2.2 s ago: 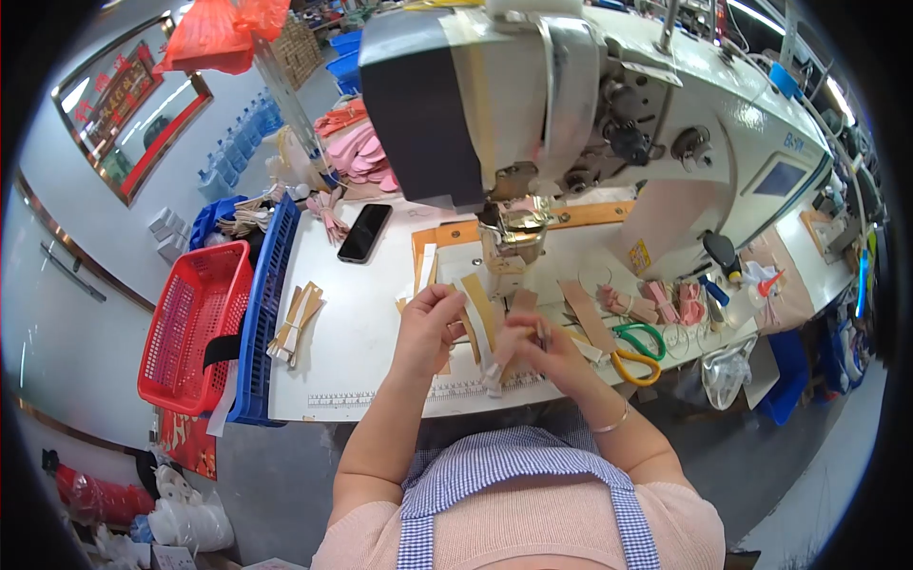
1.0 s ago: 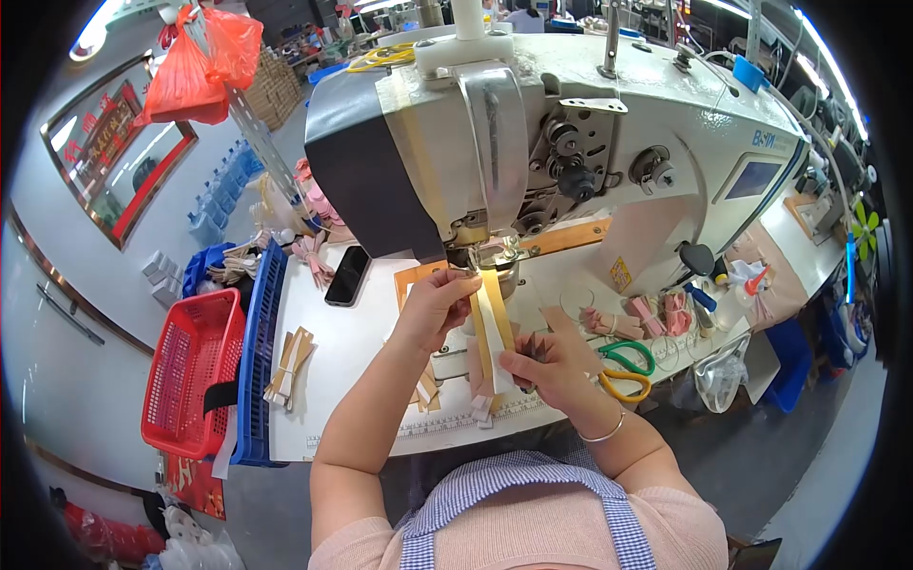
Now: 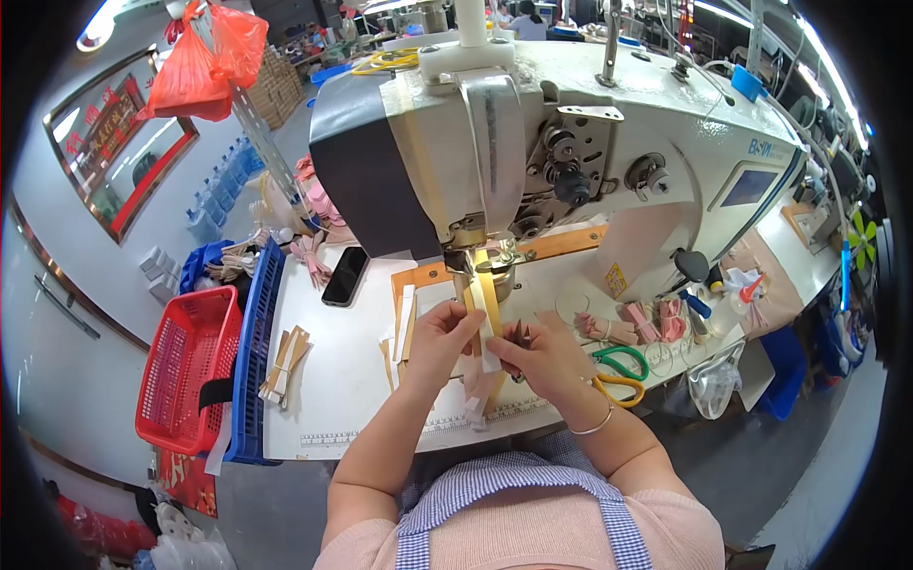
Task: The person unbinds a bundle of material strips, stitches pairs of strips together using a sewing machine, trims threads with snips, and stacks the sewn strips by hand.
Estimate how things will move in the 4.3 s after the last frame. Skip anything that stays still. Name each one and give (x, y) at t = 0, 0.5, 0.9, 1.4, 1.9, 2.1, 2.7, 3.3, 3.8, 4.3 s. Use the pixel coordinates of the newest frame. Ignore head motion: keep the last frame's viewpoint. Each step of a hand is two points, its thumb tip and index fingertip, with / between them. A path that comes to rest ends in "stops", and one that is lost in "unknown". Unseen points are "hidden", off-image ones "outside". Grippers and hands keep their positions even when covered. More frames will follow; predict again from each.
tan strip with white tape: (485, 306) (479, 282) (475, 275) (471, 257) (475, 269) (470, 264) (430, 276) (427, 277) (426, 274) (478, 316)
small thread snips: (519, 336) (519, 313) (512, 297) (534, 303) (516, 299) (516, 296) (517, 286) (516, 282) (510, 273) (551, 278)
left hand: (478, 311)/(473, 322) (470, 312)/(465, 314) (460, 281)/(459, 284) (451, 251)/(451, 250) (445, 265)/(447, 255) (458, 249)/(458, 236) (447, 268)/(445, 259) (457, 279)/(458, 273) (453, 275)/(460, 273) (471, 311)/(465, 287)
right hand: (491, 343)/(492, 351) (487, 313)/(485, 316) (481, 297)/(476, 304) (532, 271)/(525, 263) (489, 293)/(490, 279) (470, 301)/(470, 291) (497, 283)/(496, 274) (497, 278)/(498, 273) (494, 268)/(495, 261) (531, 261)/(545, 249)

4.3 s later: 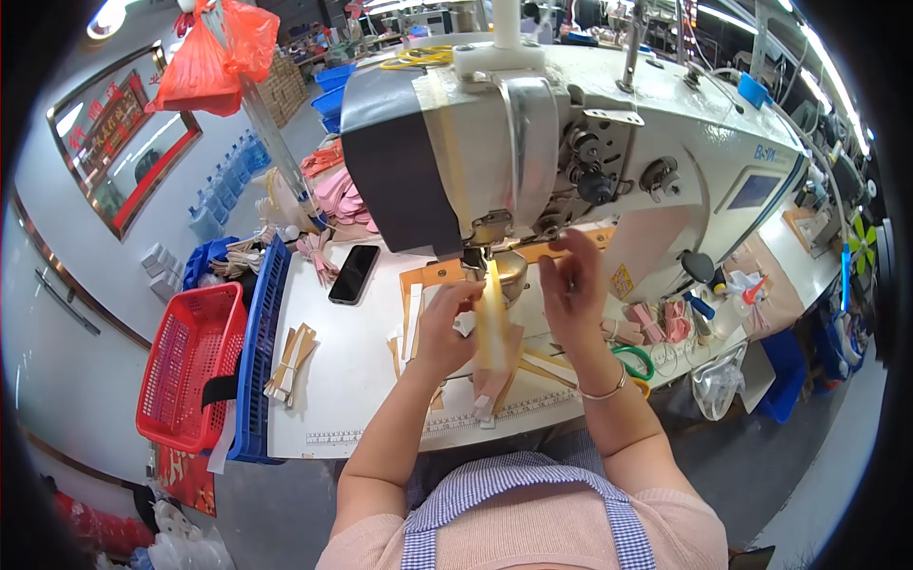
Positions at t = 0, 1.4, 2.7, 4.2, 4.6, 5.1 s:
tan strip with white tape: (491, 313) (487, 268) hidden hidden hidden hidden
tan strip with white tape: (504, 370) (504, 370) (496, 357) (501, 322) (501, 317) (494, 290)
small thread snips: (565, 276) (513, 318) (525, 343) (524, 337) (530, 366) (528, 328)
left hand: (484, 309)/(479, 285) (462, 286)/(469, 272) (477, 368)/(463, 342) (487, 278)/(485, 292) (500, 344)/(493, 347) (489, 314)/(484, 322)
right hand: (546, 260)/(559, 248) (496, 291)/(481, 303) (501, 347)/(507, 344) (494, 320)/(495, 329) (513, 362)/(511, 376) (505, 323)/(500, 340)

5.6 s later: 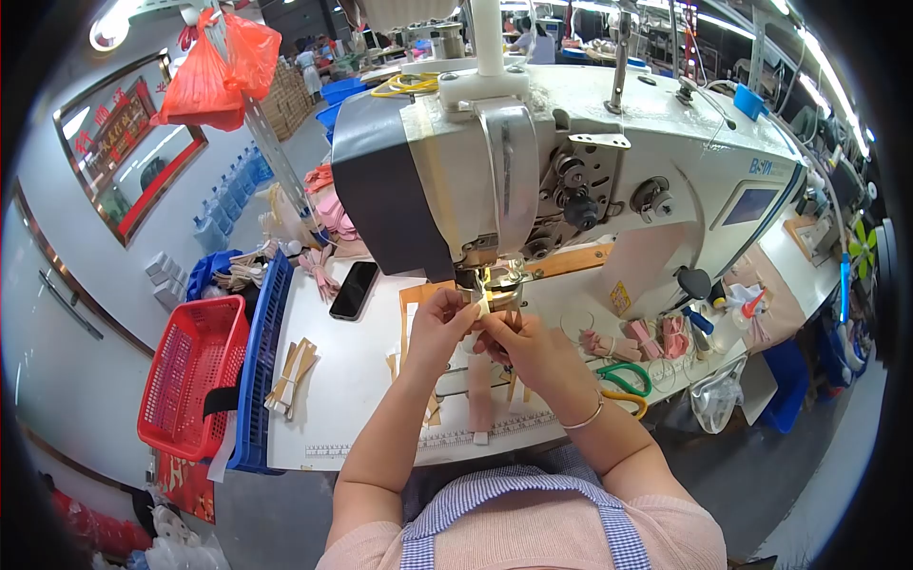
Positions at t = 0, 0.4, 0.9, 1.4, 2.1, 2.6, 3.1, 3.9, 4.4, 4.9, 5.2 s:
tan strip with white tape: (482, 288) (480, 278) (479, 280) (438, 299) (437, 293) (444, 314) (431, 296) (446, 298) (497, 332) (490, 296) (487, 279)
small thread snips: (514, 322) (523, 332) (530, 321) (528, 301) (521, 293) (555, 297) (567, 294) (550, 292) (524, 372) (515, 332) (514, 319)
left hand: (474, 306)/(469, 307) (461, 291)/(461, 288) (472, 272)/(471, 259) (467, 298)/(459, 285) (462, 291)/(467, 287) (469, 302)/(465, 293) (461, 305)/(457, 296) (461, 315)/(460, 302) (482, 343)/(492, 329) (471, 321)/(481, 311) (459, 300)/(465, 288)
right hand: (487, 316)/(477, 335) (525, 297)/(514, 298) (502, 310)/(509, 295) (508, 295)/(507, 289) (507, 289)/(504, 281) (534, 280)/(542, 266) (539, 289)/(548, 267) (528, 286)/(539, 266) (503, 362)/(496, 373) (493, 320)/(488, 337) (494, 313)/(483, 325)

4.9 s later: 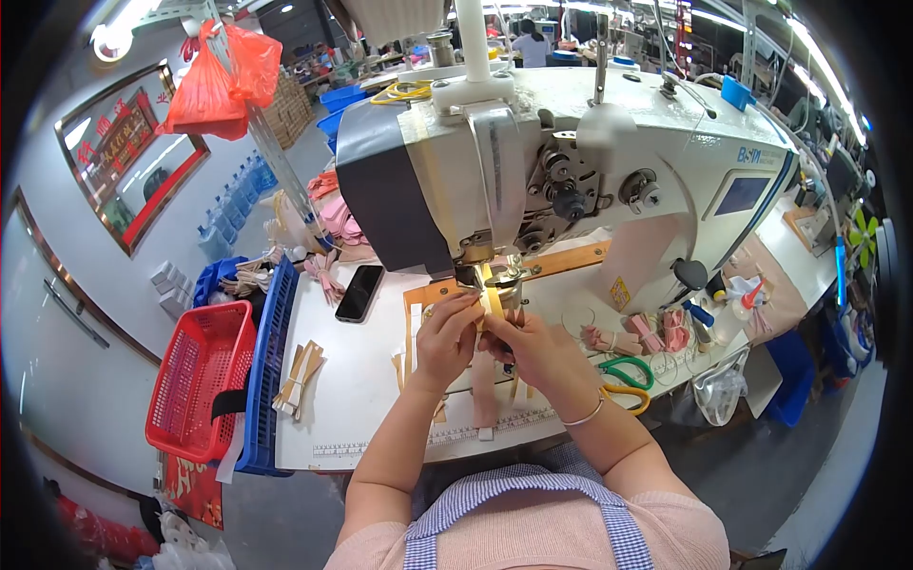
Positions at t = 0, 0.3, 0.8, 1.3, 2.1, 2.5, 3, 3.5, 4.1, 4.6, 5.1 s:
tan strip with white tape: (488, 292) (485, 277) (468, 298) hidden hidden hidden hidden hidden hidden hidden hidden
tan strip with white tape: (510, 361) (510, 361) (510, 361) (512, 348) (502, 344) (503, 338) (498, 306) (488, 286) (481, 276) stops
small thread snips: (514, 326) (512, 314) (530, 339) (545, 360) (520, 353) (528, 375) (518, 325) (518, 312) (537, 312) (546, 298) (516, 325)
left hand: (470, 317)/(479, 307) (459, 298)/(464, 286) (448, 252)/(454, 244) (428, 352)/(421, 334) (477, 317)/(485, 304) (483, 347)/(495, 337) (472, 315)/(482, 302) (468, 316)/(478, 303) (473, 262)/(476, 254) stops
right hand: (491, 315)/(487, 332) (492, 309)/(482, 321) (525, 369)/(543, 353) (524, 366)/(525, 362) (492, 346)/(496, 358) (507, 370)/(502, 382) (493, 315)/(491, 332) (494, 303)/(483, 319) (541, 275)/(534, 275) (519, 289)/(518, 281) (498, 313)/(499, 300)

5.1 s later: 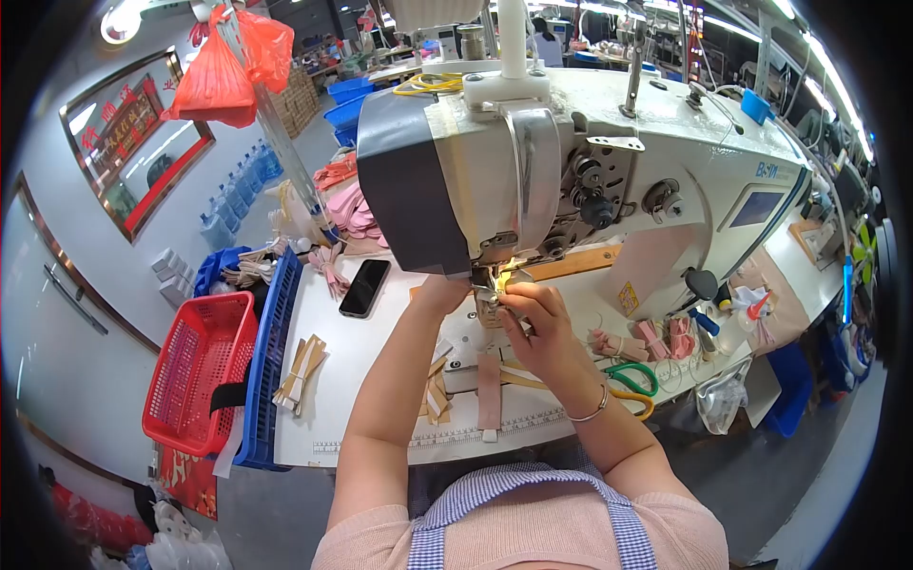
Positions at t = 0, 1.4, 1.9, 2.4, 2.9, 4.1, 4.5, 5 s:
tan strip with white tape: (499, 278) (451, 299) (495, 336) (503, 318) (499, 287) hidden hidden hidden
tan strip with white tape: (580, 361) (580, 361) (580, 361) (580, 361) hidden (529, 370) (512, 348) (505, 342)
small thread snips: (525, 325) (529, 287) (556, 328) (530, 357) (528, 317) hidden (539, 341) (531, 332)
left hand: (481, 256)/(484, 245) (480, 292)/(469, 281) (486, 329)/(497, 315) (493, 327)/(504, 312) (474, 301)/(480, 293) (500, 356)/(502, 345) (505, 311)/(491, 326) (502, 294)/(493, 307)
right hand: (507, 313)/(509, 300) (517, 282)/(520, 277) (532, 322)/(536, 314) (511, 349)/(506, 359) (507, 310)/(500, 320) (539, 363)/(534, 359) (515, 333)/(518, 347) (509, 317)/(509, 332)

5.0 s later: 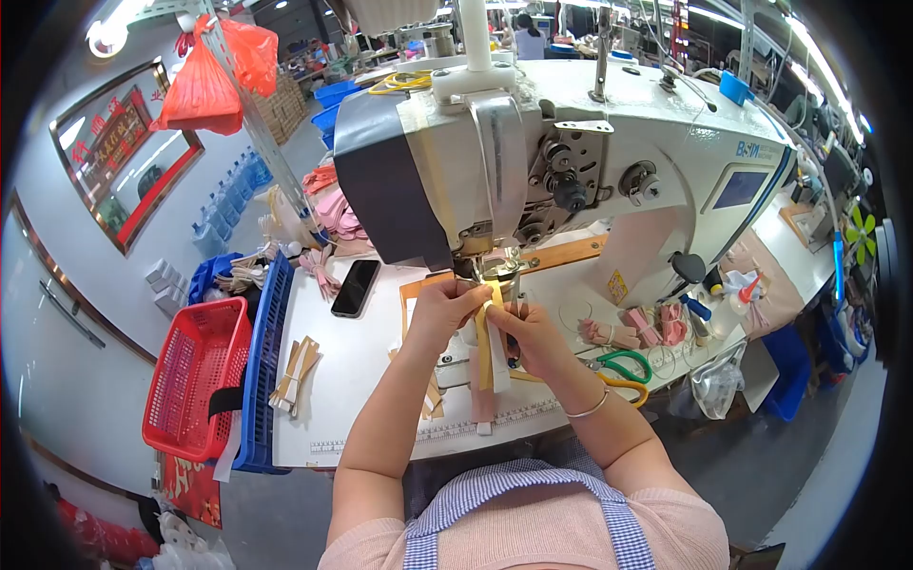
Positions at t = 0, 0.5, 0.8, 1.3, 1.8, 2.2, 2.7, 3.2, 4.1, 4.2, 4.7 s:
tan strip with white tape: (491, 333) (491, 321) (483, 299) (480, 278) (477, 269) (480, 271) (477, 273) (436, 290) (433, 285) (432, 285) (446, 304)
small thread snips: (516, 322) (528, 374) (522, 342) (512, 309) (520, 321) (540, 292) (518, 311) (517, 308) (517, 281) (517, 281) (553, 281)
left hand: (486, 286)/(478, 300) (492, 362)/(491, 369) (482, 328)/(480, 338) (473, 293)/(471, 298) (461, 280)/(458, 285) (471, 258)/(475, 247) (474, 254)/(479, 246) (460, 284)/(464, 281) (461, 282)/(464, 278) (462, 282)/(463, 275) (470, 303)/(461, 285)
right hand: (493, 309)/(494, 324) (511, 368)/(502, 380) (500, 336)/(491, 351) (483, 306)/(477, 322) (520, 288)/(510, 292) (518, 278)/(513, 273) (495, 299)/(498, 289) (500, 298)/(503, 287) (499, 276)/(501, 271) (499, 277)/(501, 273) (530, 271)/(542, 255)

